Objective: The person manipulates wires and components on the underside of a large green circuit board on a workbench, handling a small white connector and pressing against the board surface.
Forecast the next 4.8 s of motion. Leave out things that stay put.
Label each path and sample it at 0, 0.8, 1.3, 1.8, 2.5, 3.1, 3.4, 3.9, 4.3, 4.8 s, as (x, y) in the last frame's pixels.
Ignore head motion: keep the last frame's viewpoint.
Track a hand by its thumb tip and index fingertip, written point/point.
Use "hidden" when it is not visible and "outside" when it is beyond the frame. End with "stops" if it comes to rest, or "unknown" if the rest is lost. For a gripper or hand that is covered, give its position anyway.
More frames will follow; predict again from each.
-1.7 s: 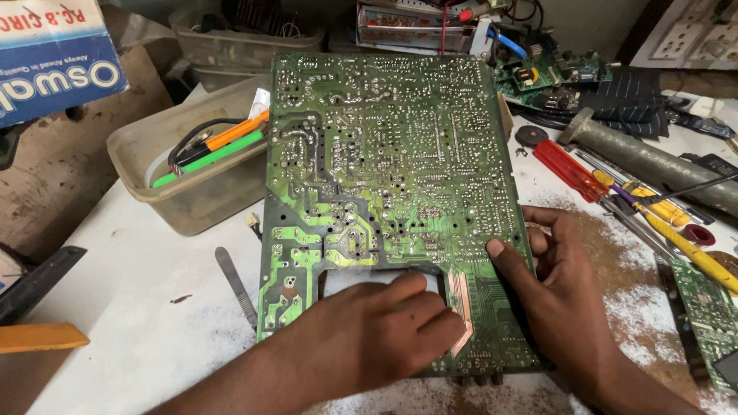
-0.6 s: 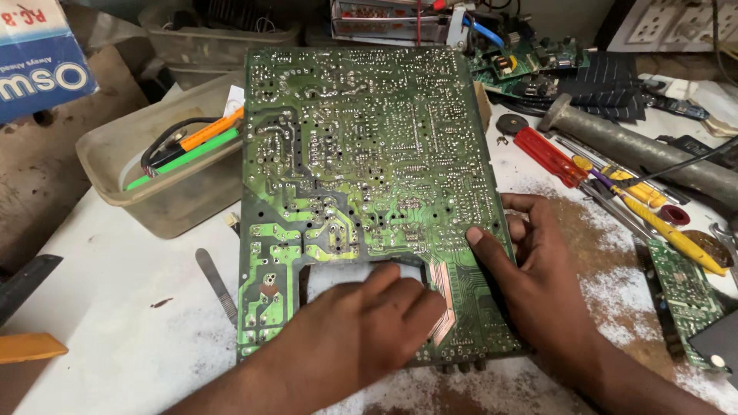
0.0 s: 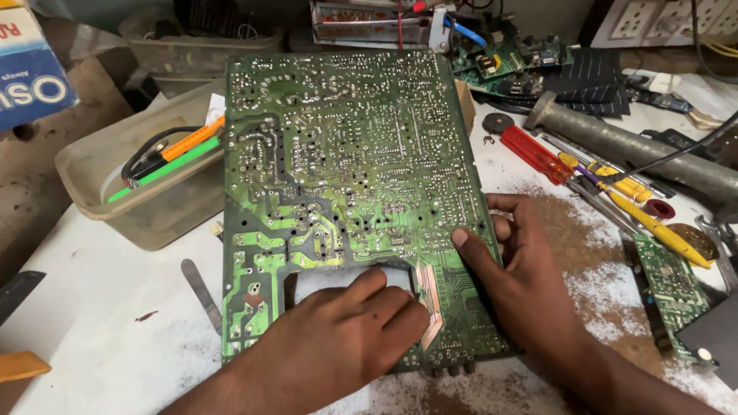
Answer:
left hand: (384, 338)/(397, 322) (388, 338)/(399, 329) (391, 335)/(396, 326) (392, 343)/(402, 320) (397, 351)/(405, 324) (397, 341)/(404, 320) (396, 347)/(405, 321) (401, 341)/(410, 314) (405, 352)/(406, 329) (403, 357)/(408, 327)

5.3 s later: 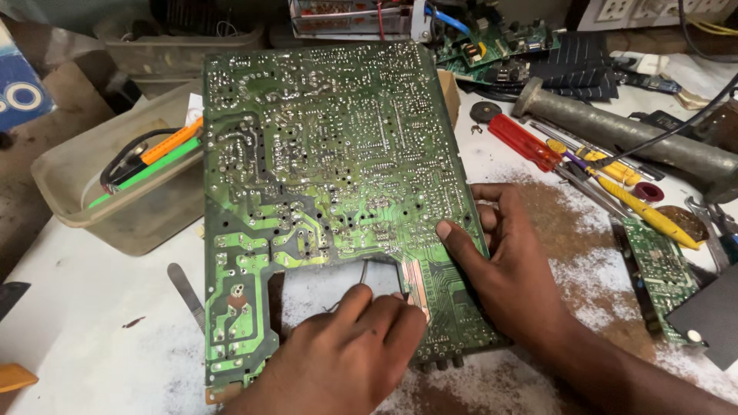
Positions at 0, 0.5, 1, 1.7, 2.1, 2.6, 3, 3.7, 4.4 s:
left hand: (385, 353)/(389, 323) (390, 355)/(395, 324) (392, 355)/(394, 324) (398, 331)/(395, 309) (394, 327)/(388, 310) (393, 331)/(384, 320) (390, 326)/(379, 315) (377, 296)/(367, 295) (377, 315)/(387, 290)
right hand: (448, 231)/(462, 210) (447, 231)/(464, 209) (448, 231)/(464, 210) (489, 190)/(518, 156) (498, 197)/(525, 162) (500, 207)/(521, 174) (509, 224)/(528, 191) (561, 196)/(575, 165) (479, 223)/(483, 200)

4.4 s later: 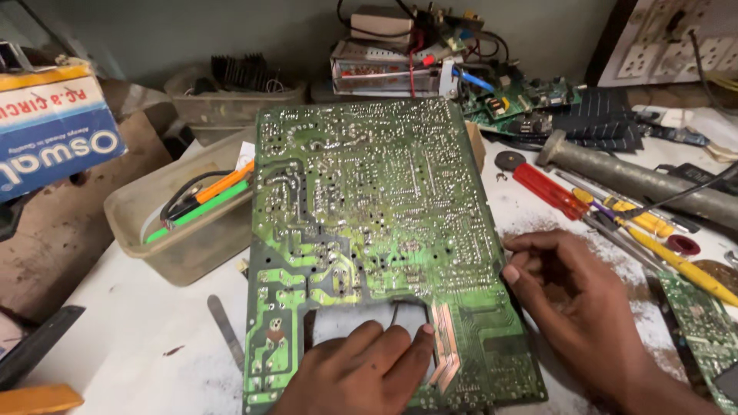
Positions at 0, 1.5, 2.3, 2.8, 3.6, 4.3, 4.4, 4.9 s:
large green circuit board: (376, 242) (349, 246) (350, 251) (332, 255) (346, 248) (351, 250) stops
left hand: (406, 367)/(417, 341) (416, 405)/(442, 392) outside/(371, 267) outside/(365, 262) outside/(372, 266) outside/(377, 265) stops
right hand: (511, 276)/(514, 252) (465, 401)/(436, 309) (491, 322)/(488, 309) (455, 346)/(449, 335) (457, 339)/(448, 319) (450, 344)/(443, 326) (450, 343)/(446, 323) (449, 351)/(444, 334)

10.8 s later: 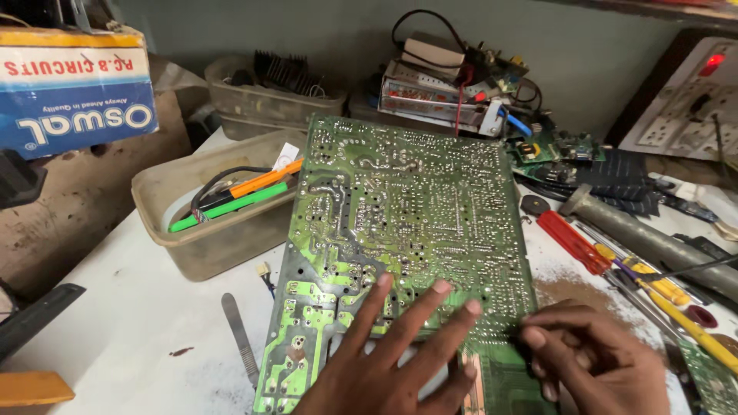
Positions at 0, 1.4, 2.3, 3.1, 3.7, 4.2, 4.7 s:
small metal scraper blade: hidden (471, 358) (488, 385) (475, 396) (473, 393) (478, 385) (475, 385)
left hand: (460, 398)/(465, 369) (461, 398)/(449, 368) (428, 370)/(431, 332) (419, 364)/(421, 312) (412, 363)/(412, 298) (414, 364)/(412, 300) (417, 366)/(410, 293)
right hand: (534, 339)/(537, 326) (494, 373)/(510, 362) (502, 386)/(521, 384) (486, 404)/(507, 374) (483, 395)/(503, 378) (490, 387)/(509, 376) (485, 386)/(503, 372)

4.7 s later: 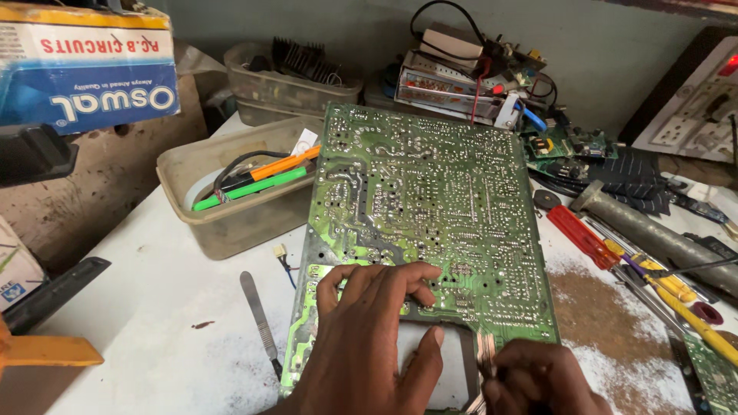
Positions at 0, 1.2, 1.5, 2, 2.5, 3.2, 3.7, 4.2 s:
small metal scraper blade: (484, 368) (494, 356) (529, 313) (516, 328) (493, 340) hidden hidden hidden
left hand: (434, 344)/(429, 274) (435, 342)/(430, 266) (462, 372)/(476, 320) (483, 403)/(469, 341) (460, 377)/(425, 265) (409, 368)/(419, 276) (405, 361)/(415, 272) (403, 360)/(416, 271)
right hand: (494, 369)/(512, 356) (504, 367)/(520, 343) (542, 334)/(549, 320) (532, 336)/(534, 323) (522, 355)/(515, 340) (490, 352)/(487, 340) (503, 353)/(495, 352) (503, 355)/(494, 344)

